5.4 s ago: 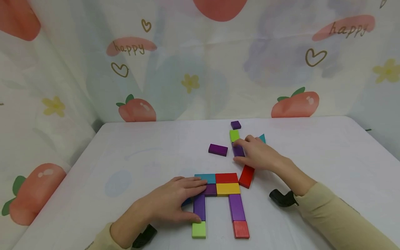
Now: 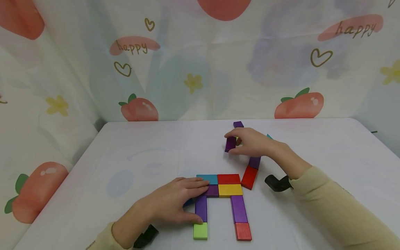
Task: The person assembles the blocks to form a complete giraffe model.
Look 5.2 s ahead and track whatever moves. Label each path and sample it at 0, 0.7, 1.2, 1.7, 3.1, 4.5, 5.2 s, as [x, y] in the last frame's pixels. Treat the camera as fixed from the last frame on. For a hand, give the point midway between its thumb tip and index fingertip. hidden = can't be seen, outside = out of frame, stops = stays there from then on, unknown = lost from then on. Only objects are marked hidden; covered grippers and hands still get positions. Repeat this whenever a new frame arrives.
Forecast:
dark purple rectangular block: [231, 144] [256, 143] stops
lime green rectangular block: [238, 139] [238, 139] [238, 139] [238, 139] [238, 139] [247, 130] [263, 128]
right hand: [235, 145] [260, 143] [262, 144] [262, 144] [248, 135] [252, 130] [268, 129]

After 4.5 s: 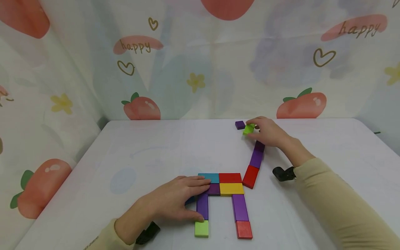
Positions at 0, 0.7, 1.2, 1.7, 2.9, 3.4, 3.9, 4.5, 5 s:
lime green rectangular block: [249, 129] [265, 128] [265, 130] [264, 132] stops
right hand: [254, 130] [270, 128] [270, 131] [270, 132] [270, 128] [263, 122] [252, 124] [245, 130] [247, 129]

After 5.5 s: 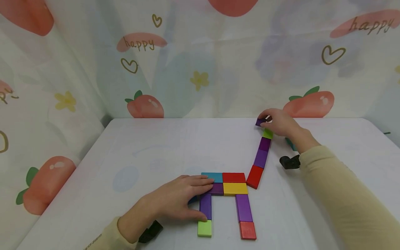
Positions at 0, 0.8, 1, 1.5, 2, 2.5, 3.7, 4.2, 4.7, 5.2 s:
small purple square block: [261, 122] [270, 123] stops
teal triangular block: [291, 144] [291, 144] [291, 144] [291, 144] [291, 144] [291, 144] [300, 140] [295, 138] [287, 134] [284, 130]
right hand: [266, 122] [276, 123] [277, 124] [277, 124] [287, 128] [296, 135] [308, 134] [301, 134] [294, 130] [291, 128]

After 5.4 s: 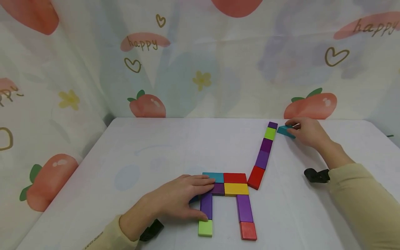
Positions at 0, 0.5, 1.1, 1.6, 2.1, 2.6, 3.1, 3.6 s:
dark blue block: [194, 199] [194, 199] [194, 199] [194, 199] [185, 194] [186, 186] [191, 181] [191, 182]
right hand: [293, 128] [293, 126] [281, 138] [249, 173] [241, 194] stops

